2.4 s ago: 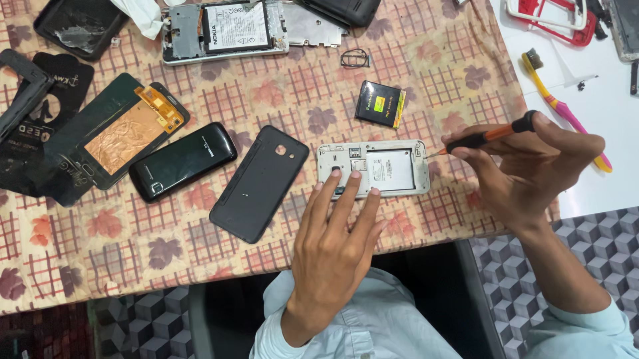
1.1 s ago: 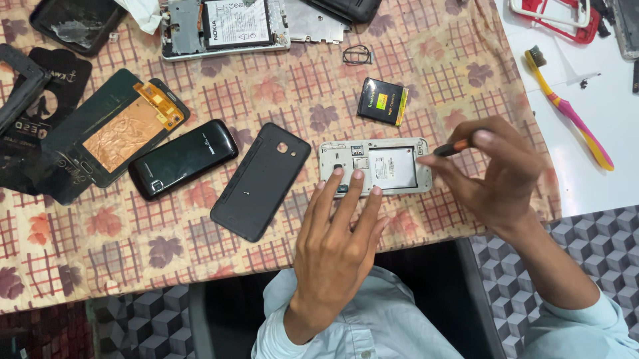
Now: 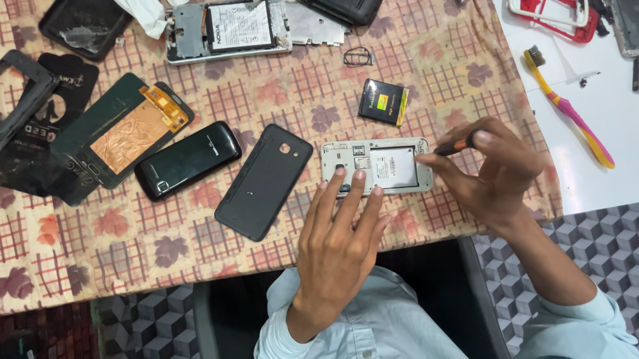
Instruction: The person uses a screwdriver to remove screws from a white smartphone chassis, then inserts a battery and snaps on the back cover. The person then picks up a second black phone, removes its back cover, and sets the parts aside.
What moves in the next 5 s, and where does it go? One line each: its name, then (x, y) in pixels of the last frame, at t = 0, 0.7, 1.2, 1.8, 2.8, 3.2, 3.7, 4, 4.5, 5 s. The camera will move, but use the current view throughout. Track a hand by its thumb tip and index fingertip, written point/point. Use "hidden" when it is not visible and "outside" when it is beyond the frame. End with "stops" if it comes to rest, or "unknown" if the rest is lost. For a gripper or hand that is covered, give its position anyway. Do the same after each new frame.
orange and black screwdriver: (456, 146) (466, 139) (468, 132) (464, 134) (271, 137) (247, 149) (250, 145) (315, 113) (406, 140) (419, 116)
left hand: (381, 222)/(377, 192) (383, 220)/(377, 191) (382, 221)/(377, 192) (381, 220)/(377, 191) (379, 222)/(373, 195) (375, 219)/(370, 195) (381, 224)/(374, 196) (376, 232)/(385, 203) (367, 223)/(355, 198) (340, 212)/(337, 195)
right hand: (426, 164)/(479, 130) (442, 154)/(498, 132) (436, 148)/(501, 117) (436, 157)/(492, 126) (273, 163)/(276, 101) (251, 172)/(248, 114) (253, 165)/(252, 106) (304, 135)/(337, 70) (394, 162)/(437, 84) (408, 138)/(455, 77)

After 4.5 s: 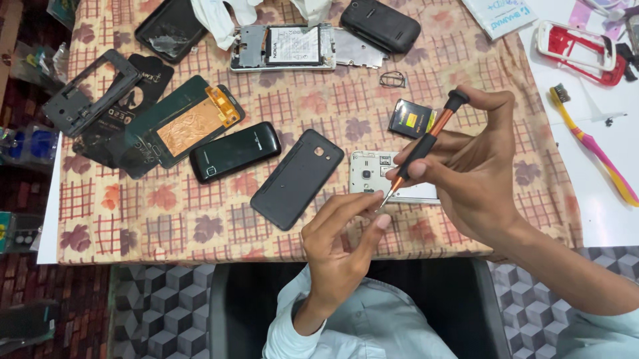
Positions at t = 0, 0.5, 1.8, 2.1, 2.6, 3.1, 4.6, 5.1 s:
orange and black screwdriver: (426, 145) (440, 129) (425, 191) (441, 185) (446, 176) (444, 176) (452, 208) (447, 213)
left hand: (385, 217)/(377, 192) (362, 205)/(361, 189) (360, 211)/(357, 203) (377, 225)/(378, 208) (394, 237)/(395, 213) (392, 235)/(390, 221) (384, 226)/(382, 221) (383, 226)/(382, 220)
right hand: (414, 163)/(456, 99) (429, 146)/(474, 98) (415, 204)/(460, 168) (429, 196)/(480, 159) (433, 189)/(479, 144) (428, 191)/(475, 143) (425, 222)/(445, 200) (426, 228)/(435, 205)

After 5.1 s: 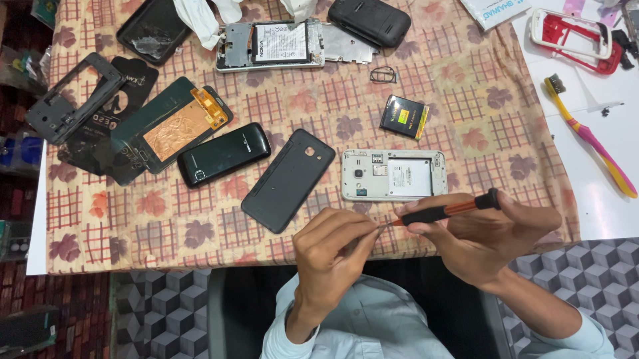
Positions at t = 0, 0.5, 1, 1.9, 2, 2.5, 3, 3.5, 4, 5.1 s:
orange and black screwdriver: (442, 211) (436, 214) (515, 165) (493, 180) (486, 179) (479, 179) (470, 187) (475, 191) (476, 198) (473, 206)
left hand: (375, 230)/(373, 224) (378, 227)/(376, 218) (374, 219)/(363, 193) (396, 229)/(392, 207) (398, 226)/(398, 206) (401, 228)/(398, 208) (396, 228)/(395, 214) (393, 226)/(393, 219) (398, 235)/(394, 226) (391, 234)/(379, 207)
right hand: (421, 228)/(430, 204) (418, 229)/(428, 205) (490, 173)/(577, 156) (471, 186)/(553, 163) (461, 186)/(540, 161) (454, 188)/(533, 157) (446, 197)/(521, 168) (450, 200)/(529, 174) (454, 207)/(535, 178) (447, 216)/(532, 189)

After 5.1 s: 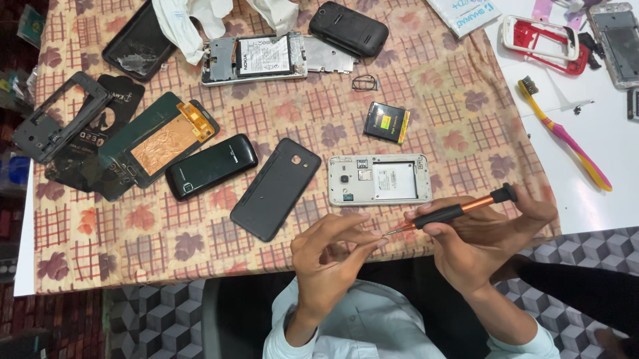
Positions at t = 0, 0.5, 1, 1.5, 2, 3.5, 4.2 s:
orange and black screwdriver: (454, 210) (452, 215) (451, 216) (488, 189) (481, 172) (448, 163) (456, 160)
left hand: (379, 241)/(365, 215) (376, 240)/(364, 212) (377, 241)/(368, 218) (386, 245)/(367, 212) (371, 224)/(362, 204) stops
right hand: (431, 221)/(509, 193) (426, 219)/(511, 193) (426, 218)/(504, 200) (454, 193)/(538, 180) (461, 177)/(526, 166) (436, 181)/(470, 154) (428, 178)/(481, 148)

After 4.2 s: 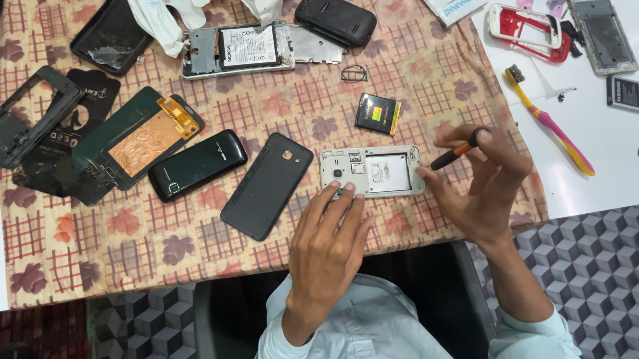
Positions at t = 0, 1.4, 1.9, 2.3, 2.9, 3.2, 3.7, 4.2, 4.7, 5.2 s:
orange and black screwdriver: (452, 154) (461, 156) (459, 159) (459, 159) (457, 155) (459, 156) (467, 128) (242, 157) (232, 153) (261, 135)
left hand: (365, 220)/(359, 198) (365, 219)/(359, 198) (366, 219)/(359, 199) (366, 220)/(359, 198) (366, 218)/(358, 198) (366, 219)/(358, 198) (368, 221)/(359, 201) (365, 225)/(354, 205) (363, 225)/(354, 204) (357, 229)/(354, 213)
right hand: (423, 172)/(478, 141) (447, 165)/(490, 147) (434, 174)/(482, 150) (432, 173)/(483, 147) (426, 166)/(488, 138) (431, 164)/(493, 142) (434, 141)/(503, 95) (245, 183)/(226, 119) (236, 176)/(214, 116) (257, 161)/(261, 82)

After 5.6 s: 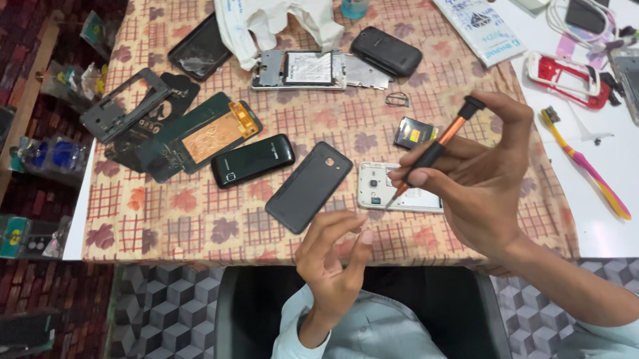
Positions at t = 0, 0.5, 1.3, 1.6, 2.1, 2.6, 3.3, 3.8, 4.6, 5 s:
orange and black screwdriver: (434, 150) (478, 164) (466, 173) (478, 179) (490, 200) (492, 206) (474, 218) (472, 217) (472, 216) (506, 172)
left hand: (369, 231)/(362, 217) (402, 232)/(406, 217) (403, 231)/(402, 220) (403, 231)/(399, 222) (403, 231)/(399, 227) (403, 236)/(375, 208) (401, 235)/(377, 204) (400, 233)/(378, 200) (410, 231)/(397, 205) (419, 240)/(416, 222)
right hand: (412, 171)/(466, 102) (455, 185)/(521, 123) (445, 188)/(512, 129) (453, 195)/(526, 145) (456, 213)/(549, 169) (458, 217)/(550, 181) (443, 231)/(532, 198) (443, 229)/(522, 198) (446, 224)/(518, 200) (473, 182)/(556, 155)

